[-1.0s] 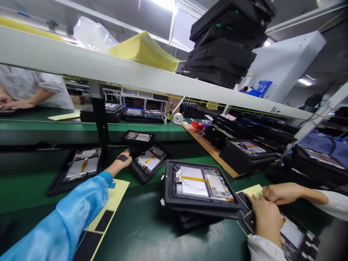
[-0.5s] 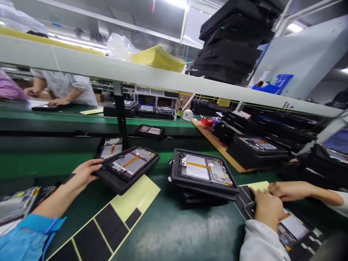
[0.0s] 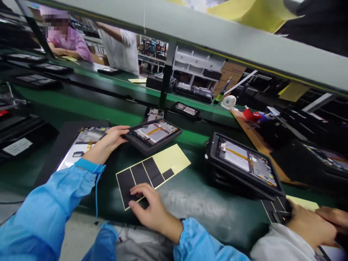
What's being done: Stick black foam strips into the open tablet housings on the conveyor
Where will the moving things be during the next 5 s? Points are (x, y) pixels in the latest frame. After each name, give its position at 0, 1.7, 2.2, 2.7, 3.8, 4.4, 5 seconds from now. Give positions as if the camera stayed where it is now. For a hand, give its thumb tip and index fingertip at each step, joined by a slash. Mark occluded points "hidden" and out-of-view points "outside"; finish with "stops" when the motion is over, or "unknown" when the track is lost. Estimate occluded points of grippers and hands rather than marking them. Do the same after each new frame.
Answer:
yellow backing sheet with black foam strips: (151, 174) (133, 216) stops
small black wired speaker module: hidden (144, 157) (144, 157) (144, 157) (159, 198) (153, 198) (154, 198)
right hand: (134, 203)/(132, 196) (186, 119)/(190, 116) (186, 104)/(186, 107) (171, 143)/(173, 134) (161, 194)/(169, 175) (156, 200)/(153, 183) (156, 199)/(158, 183)

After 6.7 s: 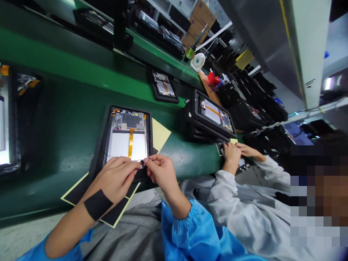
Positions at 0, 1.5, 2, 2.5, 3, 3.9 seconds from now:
left hand: (132, 169)/(140, 167) (130, 166)/(135, 166) (135, 164)/(138, 166) (138, 163)/(135, 168) (146, 152)/(150, 164) (150, 146)/(148, 149)
right hand: (143, 158)/(147, 163) (143, 158)/(144, 165) (143, 160)/(144, 166) (144, 164)/(142, 164) (147, 164)/(143, 163) (147, 161)/(148, 165)

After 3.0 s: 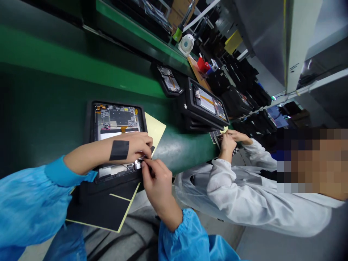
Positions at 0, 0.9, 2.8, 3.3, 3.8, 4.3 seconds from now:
left hand: (142, 151)/(149, 162) (147, 144)/(144, 147) unknown
right hand: (146, 163)/(140, 163) (145, 160)/(146, 164) (161, 118)/(159, 120) (150, 163)/(154, 143) (150, 163)/(153, 142) (147, 165)/(142, 145)

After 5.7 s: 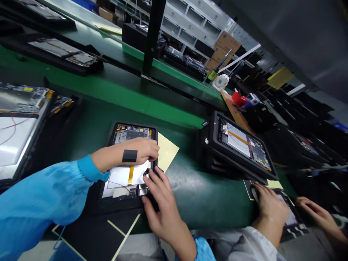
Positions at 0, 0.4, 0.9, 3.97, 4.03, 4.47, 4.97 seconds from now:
open tablet on flat black foam pad: (63, 52) (63, 52) (63, 52) hidden hidden hidden (142, 134)
yellow backing sheet with black foam strips: (111, 226) (111, 226) (111, 226) (149, 140) (148, 141) (144, 153) (103, 236)
right hand: (147, 200)/(143, 178) (152, 172)/(154, 172) (149, 164)/(150, 163) (149, 144)/(145, 134) unknown

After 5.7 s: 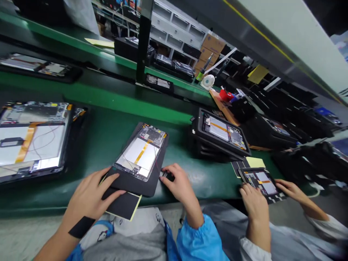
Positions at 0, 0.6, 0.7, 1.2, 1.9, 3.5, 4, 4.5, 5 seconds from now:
small black wired speaker module: (167, 175) (170, 174) (169, 175) (150, 178) (144, 175) hidden (149, 175) (146, 174) (144, 175)
left hand: (120, 187)/(117, 174) (137, 183)/(147, 179) (131, 179)/(144, 176) (134, 180)/(146, 177) (130, 176)/(143, 172) (142, 176)/(148, 176) (140, 171)/(145, 176) stops
right hand: (163, 177)/(162, 173) (170, 179)/(168, 179) (171, 175)/(172, 177) (151, 178)/(149, 176) (147, 175)/(146, 169) (126, 192)/(130, 195) (151, 181)/(149, 171) (145, 174)/(149, 176) (143, 170)/(146, 172)

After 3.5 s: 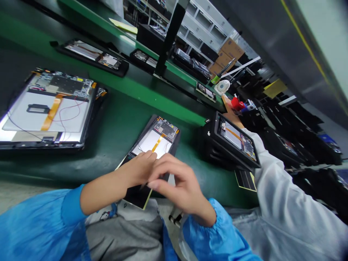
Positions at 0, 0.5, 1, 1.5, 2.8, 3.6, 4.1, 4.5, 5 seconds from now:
left hand: (152, 167)/(157, 168) (152, 163)/(155, 168) (149, 163)/(154, 167) (150, 163)/(155, 168) (144, 163)/(153, 165) (144, 163)/(152, 167) (147, 163)/(155, 167) (149, 162)/(154, 168) (164, 157)/(161, 160)
right hand: (153, 181)/(155, 185) (162, 174)/(161, 165) (160, 166)/(161, 169) (156, 162)/(156, 165) (155, 164)/(154, 165) (157, 165)/(155, 153) (158, 165)/(162, 157) (161, 168)/(162, 159) (161, 167)/(162, 158)

